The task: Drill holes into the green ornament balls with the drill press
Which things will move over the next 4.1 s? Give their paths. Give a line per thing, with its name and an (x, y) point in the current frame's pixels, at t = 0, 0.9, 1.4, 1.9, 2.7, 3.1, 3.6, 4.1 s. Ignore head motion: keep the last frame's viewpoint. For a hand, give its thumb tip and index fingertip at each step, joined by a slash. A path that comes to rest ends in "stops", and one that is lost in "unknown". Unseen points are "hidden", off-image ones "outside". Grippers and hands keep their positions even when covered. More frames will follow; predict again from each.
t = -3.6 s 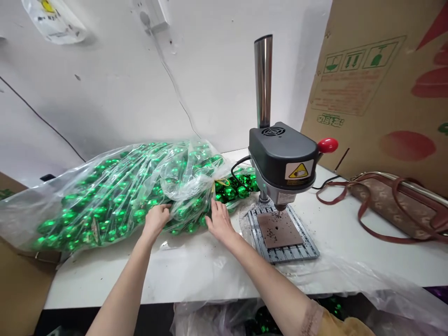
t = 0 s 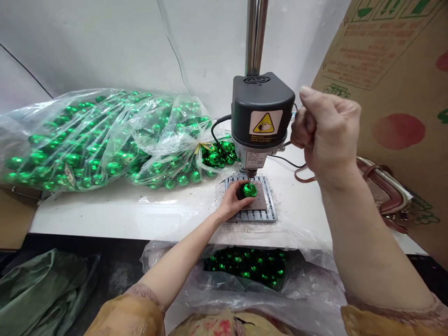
drill press lever with red knob: (301, 134) hidden hidden (301, 143) (301, 143) (298, 142) (297, 142) (297, 147)
green ornament ball: (249, 191) (249, 192) (249, 191) (251, 263) hidden hidden hidden hidden
green ornament ball: hidden hidden hidden hidden (235, 184) (241, 185) (245, 187) (248, 192)
left hand: (255, 199)/(248, 182) (255, 199)/(248, 183) (255, 198)/(247, 183) (257, 267)/(255, 236) (235, 177)/(237, 174) (243, 182)/(240, 176) (250, 191)/(245, 180) (253, 199)/(248, 182)

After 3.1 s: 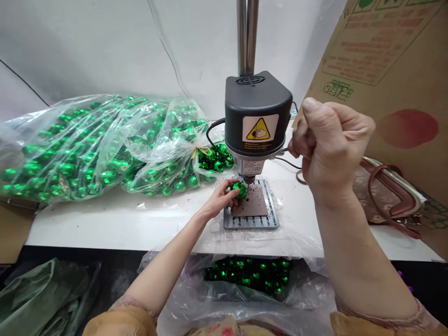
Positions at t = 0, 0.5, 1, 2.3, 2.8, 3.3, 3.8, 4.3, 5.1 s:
green ornament ball: (240, 190) (245, 192) (248, 197) (248, 196) (258, 266) hidden hidden hidden hidden
green ornament ball: hidden hidden hidden hidden hidden hidden (215, 164) (236, 188) (246, 194)
left hand: (242, 188)/(239, 180) (250, 197)/(244, 184) (253, 205)/(248, 186) (254, 205)/(247, 187) (265, 278)/(263, 250) (220, 170)/(224, 165) (220, 167)/(220, 160) (235, 186)/(232, 177) (250, 202)/(244, 185)
right hand: (305, 103)/(310, 146) (305, 102)/(311, 146) (307, 113)/(310, 157) unknown

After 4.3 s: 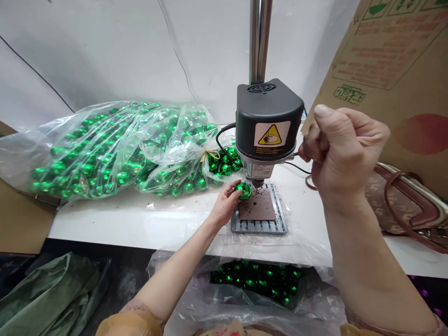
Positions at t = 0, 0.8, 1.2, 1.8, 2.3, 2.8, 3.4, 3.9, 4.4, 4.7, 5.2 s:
drill press lever with red knob: (309, 149) (311, 144) (309, 137) (307, 166) (306, 169) (306, 166) (306, 148) (307, 146) (309, 148) (310, 148) (309, 158)
green ornament ball: (244, 190) (255, 197) (257, 199) (257, 199) (257, 199) (257, 199) (260, 296) hidden hidden hidden hidden
green ornament ball: hidden hidden hidden hidden hidden hidden hidden (228, 167) (249, 194) (253, 198) (256, 199)
left hand: (244, 189)/(240, 180) (258, 206)/(252, 188) (263, 207)/(254, 190) (263, 208)/(254, 191) (263, 208)/(254, 191) (263, 208)/(254, 192) (251, 239)/(255, 226) (234, 172)/(233, 164) (249, 195)/(245, 186) (258, 203)/(251, 190) (262, 205)/(254, 191)
right hand: (316, 111)/(322, 148) (314, 101)/(319, 141) (308, 91)/(323, 124) (318, 139)/(325, 180) (316, 160)/(331, 192) (309, 155)/(323, 191) (312, 111)/(320, 147) (313, 109)/(320, 147) (316, 106)/(321, 148) (318, 104)/(320, 149) (318, 125)/(323, 168)

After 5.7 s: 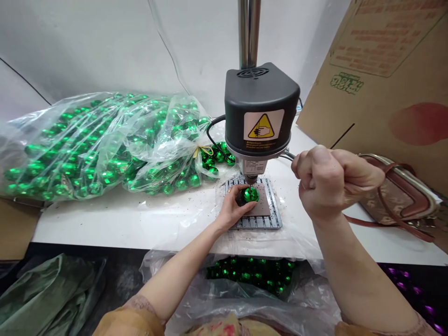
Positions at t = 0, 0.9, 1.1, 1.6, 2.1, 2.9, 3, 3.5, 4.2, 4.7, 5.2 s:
drill press lever with red knob: (300, 163) (303, 149) (303, 146) (301, 145) (301, 145) (305, 144) (305, 144) (307, 144) (306, 148) (301, 163) (303, 162)
green ornament ball: hidden hidden hidden hidden hidden (236, 188) (240, 188) (247, 193) (251, 196) stops
left hand: (256, 202)/(248, 187) (256, 201)/(247, 188) (256, 206)/(243, 193) (244, 221)/(250, 208) (217, 176)/(221, 170) (235, 185)/(234, 176) (241, 190)/(237, 177) (251, 201)/(247, 185) (257, 202)/(247, 187) stops

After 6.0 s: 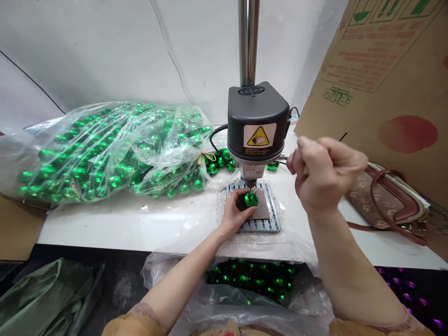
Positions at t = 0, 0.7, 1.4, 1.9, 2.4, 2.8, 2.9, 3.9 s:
drill press lever with red knob: (296, 163) (294, 154) (294, 156) (295, 156) (297, 156) (297, 157) (298, 157) (295, 168)
green ornament ball: hidden hidden (222, 170) (241, 192) (248, 197) stops
left hand: (255, 206)/(246, 192) (227, 183)/(230, 180) (227, 169)/(223, 164) (244, 196)/(240, 182) (254, 205)/(246, 188) stops
right hand: (298, 143)/(308, 178) (300, 126)/(306, 162) (300, 127)/(306, 163) (303, 125)/(307, 162) (309, 123)/(309, 163) (306, 125)/(308, 164) (305, 125)/(309, 164) (301, 164)/(314, 191)

